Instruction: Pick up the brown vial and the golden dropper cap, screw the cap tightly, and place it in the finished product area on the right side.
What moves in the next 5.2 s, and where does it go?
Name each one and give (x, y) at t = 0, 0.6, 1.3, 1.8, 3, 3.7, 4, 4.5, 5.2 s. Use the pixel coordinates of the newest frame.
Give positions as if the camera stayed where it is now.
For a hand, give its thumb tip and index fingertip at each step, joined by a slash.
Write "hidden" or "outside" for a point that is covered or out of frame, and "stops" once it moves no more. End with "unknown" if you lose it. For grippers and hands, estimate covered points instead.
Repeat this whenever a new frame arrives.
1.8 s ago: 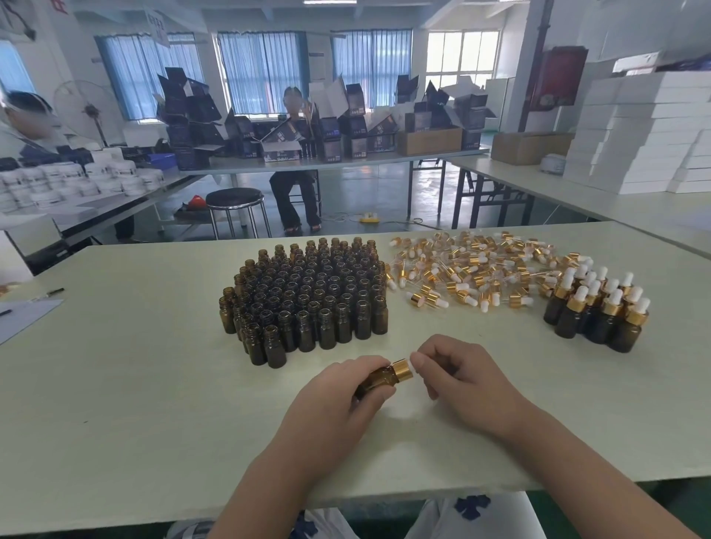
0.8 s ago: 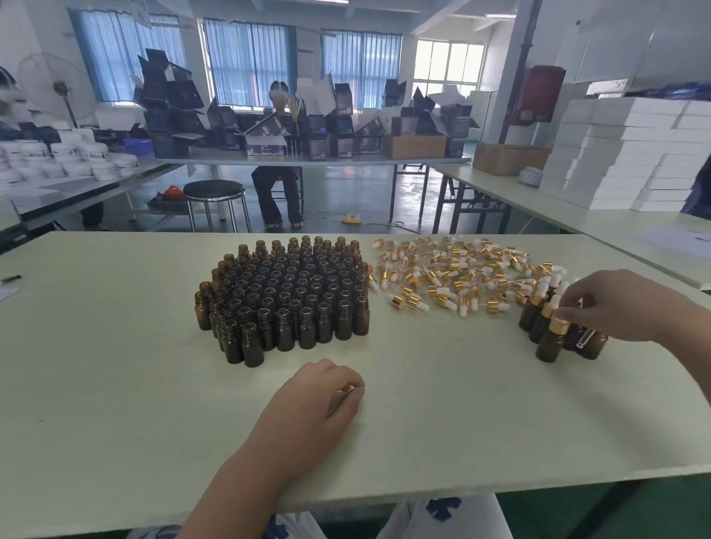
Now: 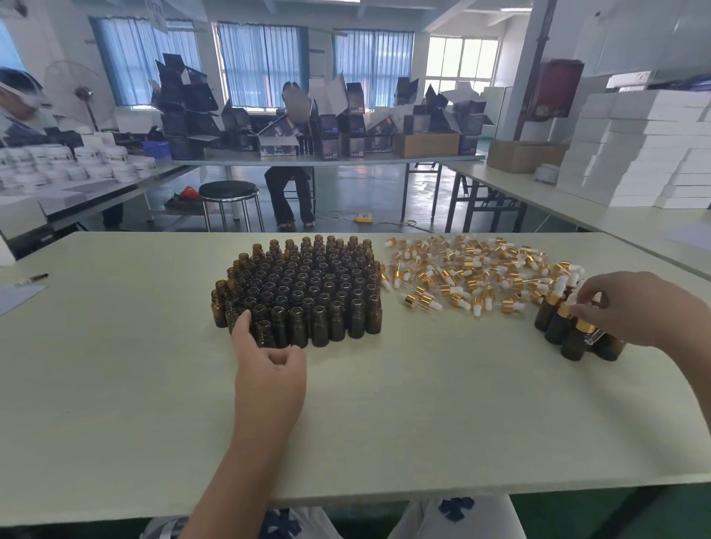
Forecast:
brown glass vial: (264, 337) (271, 338) (307, 349) (347, 364) (351, 374) (349, 376) (352, 380) stops
golden dropper cap: (597, 333) (544, 318) (428, 329) (402, 348) (378, 360) (372, 362) (376, 368) (377, 370) (376, 374)
left hand: (295, 345)/(246, 303) (299, 345)/(257, 310) (325, 345)/(321, 336) (363, 364)/(361, 347) (372, 374)/(370, 348) (376, 376)/(370, 352) (379, 379)/(373, 359) (382, 380)/(374, 362) (381, 384)/(374, 367)
right hand: (567, 301)/(579, 305) (521, 280)/(527, 291) (431, 290)/(422, 328) (402, 329)/(400, 336) (383, 350)/(376, 344) (383, 351)/(376, 347) (381, 347)/(388, 367) (381, 360)/(384, 371) (384, 361)/(389, 376)

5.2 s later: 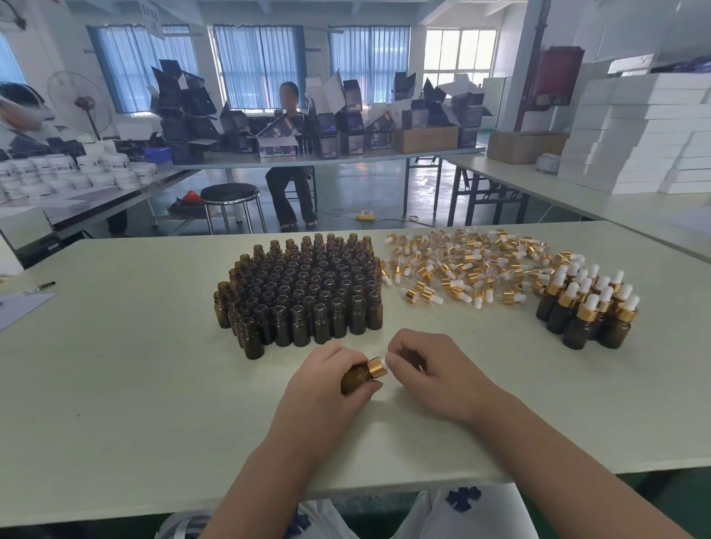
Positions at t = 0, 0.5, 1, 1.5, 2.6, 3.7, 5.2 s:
brown glass vial: (354, 378) (354, 379) (355, 377) (464, 360) (601, 337) stops
golden dropper cap: (377, 368) (376, 369) (379, 362) (465, 338) (611, 317) stops
golden dropper cap: (412, 296) (412, 296) (412, 296) (412, 296) (412, 296) (412, 297) (391, 296)
left hand: (382, 377)/(375, 361) (382, 377)/(374, 359) (383, 372)/(380, 355) (377, 368)/(375, 336) (374, 369)/(380, 350) (370, 369)/(374, 340) (371, 369)/(378, 352)
right hand: (384, 355)/(390, 370) (379, 348)/(403, 380) (389, 349)/(389, 359) (461, 324)/(468, 332) (613, 304)/(610, 310) (405, 303)/(409, 286) (376, 296)/(368, 284)

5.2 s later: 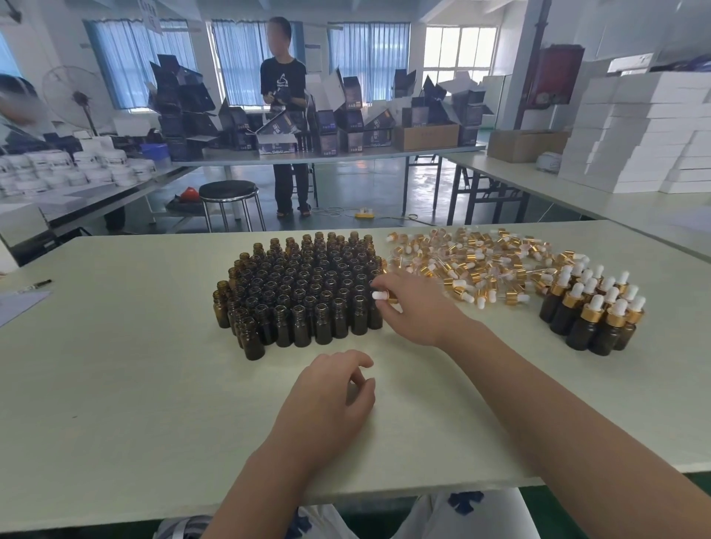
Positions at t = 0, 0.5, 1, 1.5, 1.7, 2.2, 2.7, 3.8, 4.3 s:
brown glass vial: (375, 311) (398, 319) (369, 362) (364, 368) (363, 372) (372, 373) (369, 369) (361, 373) (359, 371)
golden dropper cap: (393, 296) hidden hidden hidden hidden (411, 322) (385, 344) (386, 357) (383, 354)
right hand: (378, 295)/(370, 284) (401, 299)/(396, 295) (371, 348)/(359, 341) (382, 336)/(361, 327) (408, 309)/(393, 308) (418, 301)/(404, 302) (387, 322)/(373, 318) (382, 329)/(395, 354) (390, 329)/(392, 354)

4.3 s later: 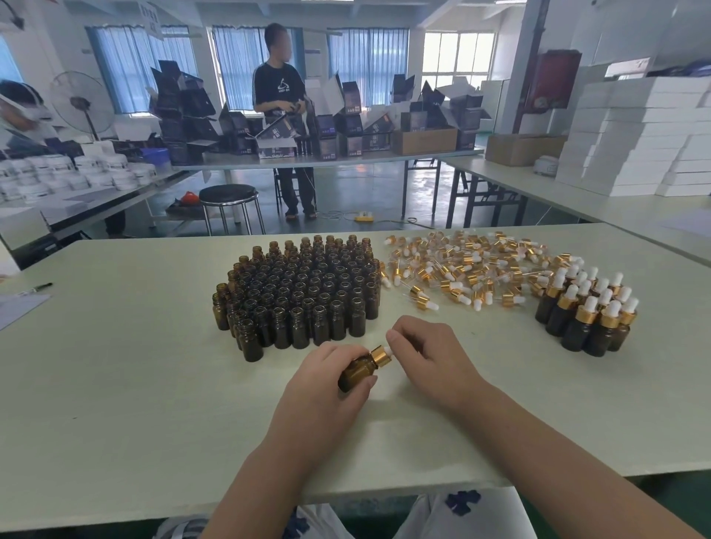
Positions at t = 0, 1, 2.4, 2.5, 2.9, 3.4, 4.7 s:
brown glass vial: (355, 372) (356, 372) (359, 370) (358, 370) (359, 371) (371, 370) (540, 309)
golden dropper cap: (380, 356) (379, 354) (379, 353) (378, 353) (379, 355) (387, 349) (547, 290)
left hand: (377, 374)/(377, 347) (376, 372)/(376, 345) (373, 368)/(377, 356) (372, 368)/(376, 355) (374, 369)/(377, 351) (375, 369)/(377, 342) (362, 369)/(371, 350)
right hand: (386, 331)/(389, 355) (381, 330)/(389, 355) (380, 335)/(386, 349) (380, 335)/(385, 348) (387, 325)/(402, 357) (390, 325)/(399, 345) (540, 272)/(549, 277)

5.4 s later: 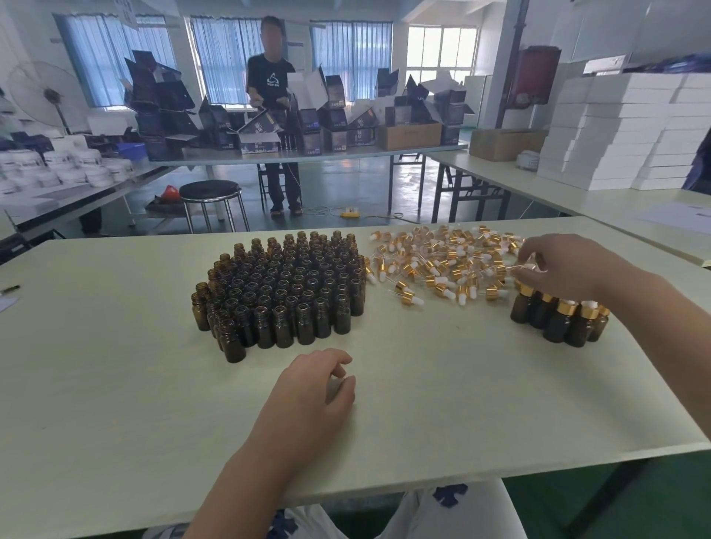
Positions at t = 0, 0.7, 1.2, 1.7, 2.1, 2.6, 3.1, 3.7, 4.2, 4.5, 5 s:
brown glass vial: (342, 315) (342, 315) (342, 315) (342, 315) (342, 315) (343, 308) (345, 303) (334, 296) stops
golden dropper cap: (408, 296) (408, 296) (404, 297) (409, 269) (346, 252) (371, 272) (379, 276) (380, 273) stops
left hand: (350, 368)/(356, 346) (351, 368)/(355, 345) (352, 368)/(356, 346) (352, 368)/(356, 345) (349, 362)/(349, 334) (343, 303)/(336, 280) (347, 296)/(337, 297) (345, 285)/(335, 281) (348, 290)/(341, 284) (346, 289)/(340, 283) (352, 294)/(341, 286)
right hand: (509, 265)/(515, 257) (421, 304)/(420, 281) (409, 296)/(416, 294) (410, 267)/(414, 272) (354, 256)/(356, 260) (374, 278)/(375, 282) (380, 281)/(381, 285) (380, 278)/(381, 282) (380, 279)/(381, 284) (387, 268)/(388, 292) (401, 258)/(396, 292)

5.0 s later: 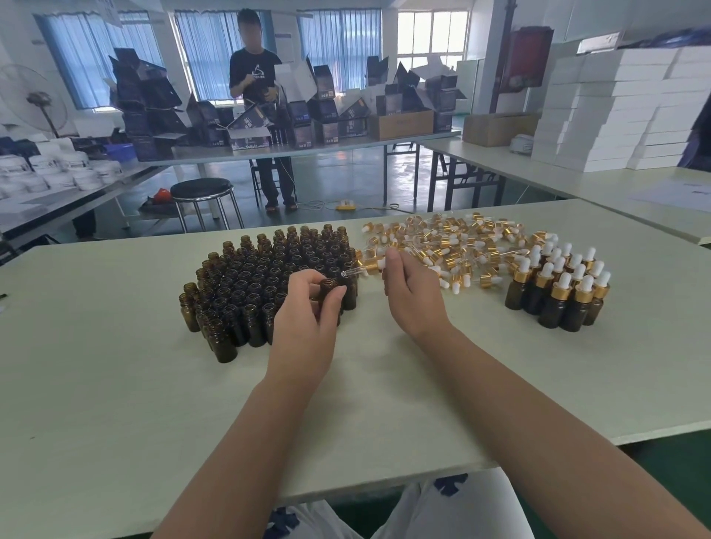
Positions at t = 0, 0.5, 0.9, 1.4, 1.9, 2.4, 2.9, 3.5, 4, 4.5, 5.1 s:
brown glass vial: (324, 292) (332, 303) (334, 303) (338, 305) (340, 307) (339, 309) (338, 311) stops
golden dropper cap: (371, 267) (377, 268) (377, 274) (367, 283) (360, 291) (357, 294) (357, 296) stops
left hand: (340, 287)/(329, 280) (350, 296)/(332, 280) (347, 301)/(329, 277) (345, 306)/(331, 276) (350, 308)/(340, 282) (349, 310)/(343, 288) (349, 314)/(344, 292) (349, 315)/(348, 289) (348, 314)/(350, 283) (348, 314)/(349, 286) (349, 316)/(347, 291)
right hand: (390, 248)/(386, 283) (399, 245)/(396, 278) (396, 245)/(396, 283) (381, 253)/(389, 294) (371, 260)/(383, 297) (366, 264)/(381, 305) (364, 265)/(385, 307) (362, 267)/(384, 312) (365, 265)/(376, 308) (362, 275)/(371, 296) (361, 270)/(387, 302)

